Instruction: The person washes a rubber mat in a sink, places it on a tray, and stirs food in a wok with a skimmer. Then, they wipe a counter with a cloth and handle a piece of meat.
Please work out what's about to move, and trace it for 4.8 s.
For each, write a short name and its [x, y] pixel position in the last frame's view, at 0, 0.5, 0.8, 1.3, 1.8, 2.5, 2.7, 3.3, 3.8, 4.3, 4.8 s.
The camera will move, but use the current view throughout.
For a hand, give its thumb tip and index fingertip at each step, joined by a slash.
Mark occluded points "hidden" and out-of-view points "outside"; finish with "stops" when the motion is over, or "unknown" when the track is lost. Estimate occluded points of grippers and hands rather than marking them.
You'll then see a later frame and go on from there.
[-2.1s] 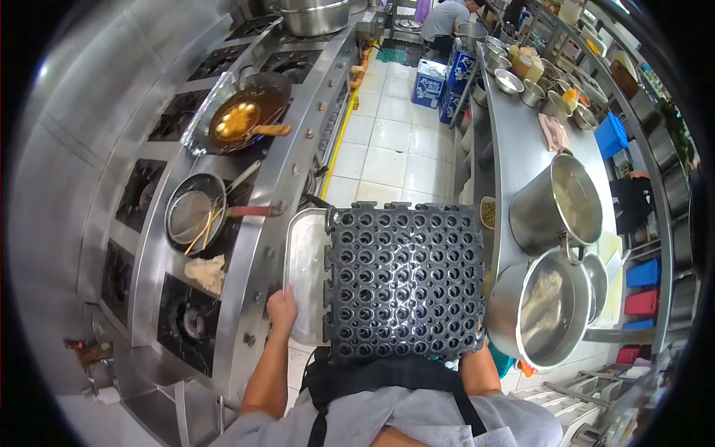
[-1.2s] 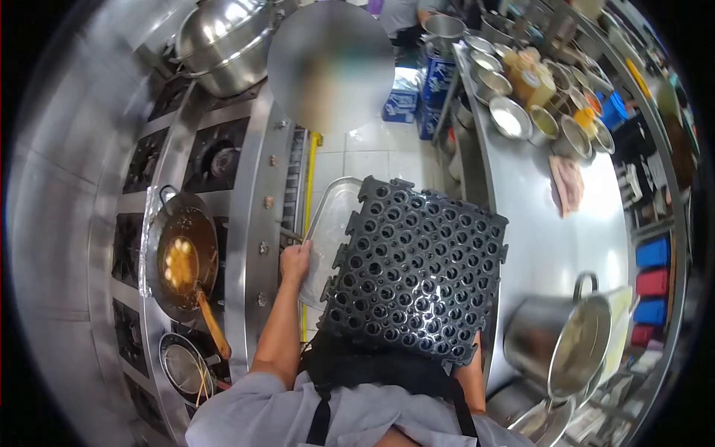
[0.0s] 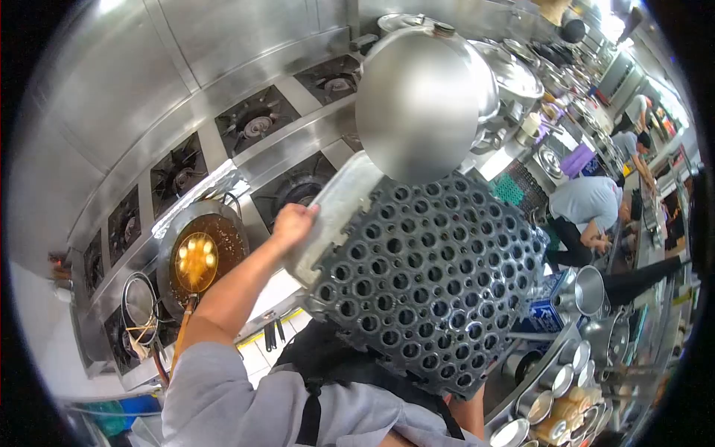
stack of black rubber mats: [430, 279] [297, 181] [266, 148] [267, 127] [275, 118] [300, 80] [307, 76] [331, 60] stops
rectangular metal tray: [341, 212] [210, 150] [197, 128] [263, 174] [272, 169] [269, 125] [274, 117] [300, 93] stops
left hand: [316, 207]/[308, 224] [199, 173]/[198, 190] [189, 159]/[188, 172] [200, 152]/[200, 164] [207, 164]/[208, 166] [245, 132]/[248, 140] [250, 125]/[249, 130] [280, 96]/[277, 101] [285, 103]/[281, 106] [346, 185]/[345, 184] [301, 406]/[299, 404]
right hand: [470, 345]/[454, 348] [376, 181]/[364, 196] [328, 132]/[318, 151] [320, 109]/[317, 125] [326, 130]/[315, 142] [316, 156]/[314, 156] [346, 197]/[342, 200] [423, 217]/[421, 220] [448, 247]/[447, 253] [445, 257]/[448, 264] [380, 296]/[386, 294]

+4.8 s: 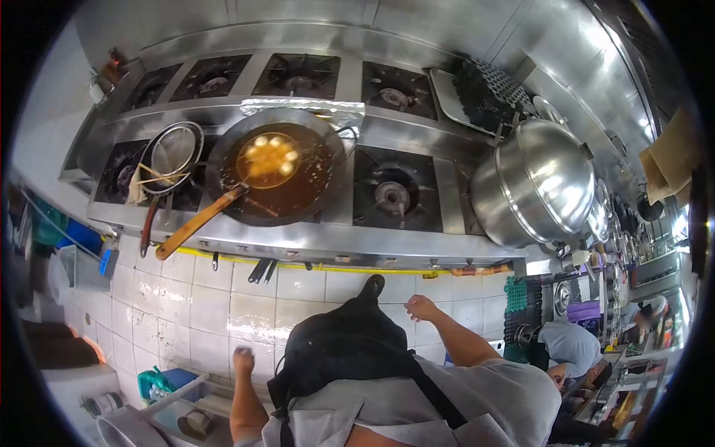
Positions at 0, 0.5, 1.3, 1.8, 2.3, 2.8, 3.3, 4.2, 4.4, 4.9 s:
wooden-handled wire skimmer: [240, 190] [240, 190] [242, 191] [251, 202] [258, 203] [266, 200] [268, 202] [268, 208] stops
left hand: [253, 351]/[252, 348] [244, 379]/[246, 379] [169, 239]/[177, 245] [199, 258]/[207, 256] [221, 271]/[222, 264] [254, 270]/[251, 262] [284, 271]/[275, 265] [287, 278]/[283, 272] [286, 275]/[285, 270] [288, 282]/[286, 272]
right hand: [404, 305]/[408, 307] [390, 329]/[394, 329] [397, 316]/[397, 321] [406, 296]/[408, 299] [415, 278]/[418, 281] [415, 293]/[413, 293] stops

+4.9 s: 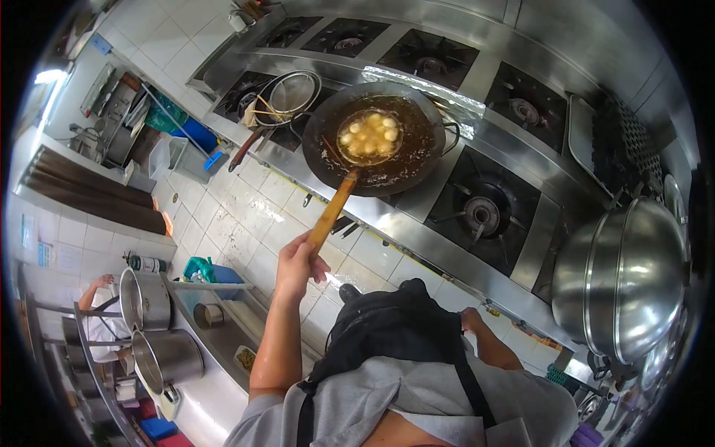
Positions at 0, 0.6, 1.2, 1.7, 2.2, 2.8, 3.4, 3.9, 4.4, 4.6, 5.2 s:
left hand: [311, 243]/[320, 235] [296, 334]/[296, 336] [304, 323]/[307, 324] [320, 388]/[316, 384] [306, 348]/[308, 349] [305, 359]/[307, 361] [299, 348]/[299, 350] [293, 184]/[288, 180] [359, 128]/[352, 120] [353, 85]/[345, 81] [291, 261]/[287, 255]
right hand: [456, 317]/[456, 322] [456, 315]/[455, 317] [338, 214]/[326, 229] [320, 209]/[309, 219] [323, 218]/[317, 229] [325, 218]/[318, 231] [332, 234]/[326, 246] [348, 234]/[341, 250] [347, 233]/[345, 246] [347, 234]/[345, 247] [371, 222]/[355, 250]

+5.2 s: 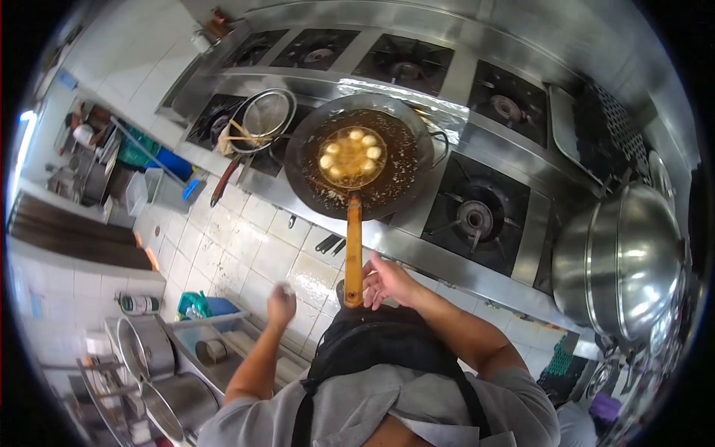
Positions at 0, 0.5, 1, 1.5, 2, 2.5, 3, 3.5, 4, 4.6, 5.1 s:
wooden-handled wire skimmer: [354, 199] [351, 198] [342, 217] [344, 216] [342, 215] [340, 207] [342, 208] [342, 210] [336, 203] stops
left hand: [291, 293]/[286, 288] [330, 404]/[333, 406] [330, 392]/[332, 394] [327, 390]/[330, 392] [329, 394]/[331, 395] [319, 385]/[322, 386] [329, 394]/[330, 395] [323, 387]/[325, 389] [329, 393]/[331, 394] [330, 404]/[333, 406] [274, 411]/[273, 409]
right hand: [374, 250]/[360, 279] [365, 253]/[347, 287] [331, 276]/[319, 291] [319, 282]/[311, 299] [351, 309]/[352, 313] [299, 256]/[294, 269] [297, 257]/[292, 274] [296, 257]/[287, 278] [303, 269]/[288, 293] [376, 307]/[380, 308] [372, 299]/[381, 298]

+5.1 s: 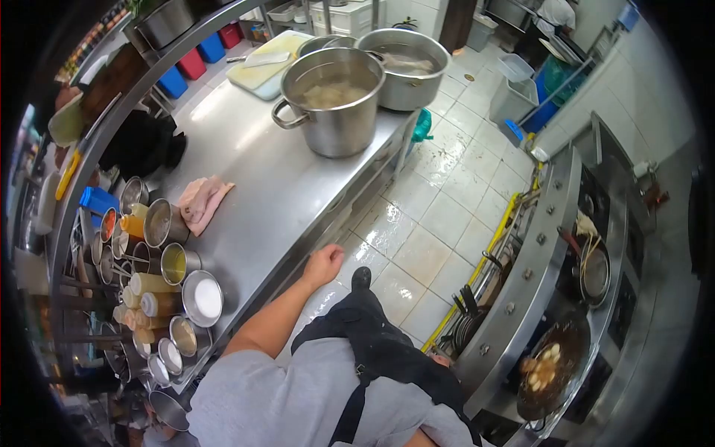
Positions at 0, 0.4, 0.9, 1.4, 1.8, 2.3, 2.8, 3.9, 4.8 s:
left hand: [340, 256]/[339, 251] [306, 181]/[296, 166] [306, 172]/[291, 159] [302, 174]/[285, 162] [297, 171]/[283, 166] [284, 184]/[265, 193] [283, 180]/[263, 193] [268, 183]/[252, 196] [204, 168]/[187, 178]
right hand: [429, 355]/[427, 361] [439, 293]/[438, 299] [437, 260]/[439, 265] [446, 188]/[449, 194] [451, 157]/[453, 162] [454, 155]/[456, 160] [453, 162]/[456, 166] [448, 161]/[450, 166] [420, 212]/[426, 212]

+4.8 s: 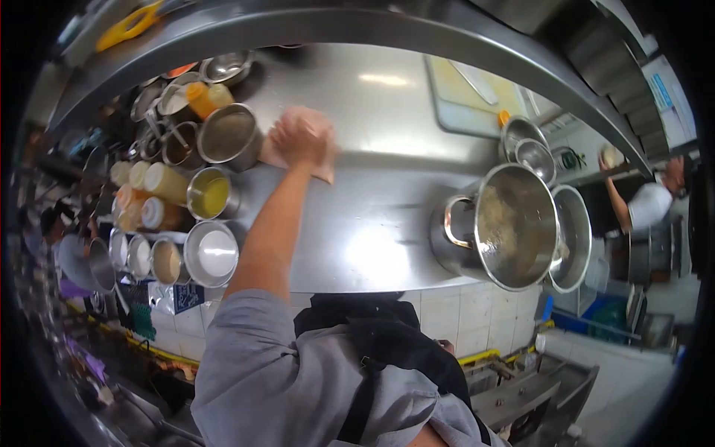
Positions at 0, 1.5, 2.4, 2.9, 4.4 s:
pink cloth: [302, 142] [337, 199] [288, 266] [291, 259] [313, 226]
left hand: [323, 128]/[297, 117] [365, 196]/[354, 182] [303, 279]/[297, 258] [310, 270]/[301, 247] [335, 233]/[325, 216]
right hand: [436, 338]/[438, 340] [455, 341]/[460, 337] [431, 332]/[431, 334] [396, 282]/[398, 268] [395, 275]/[402, 261]

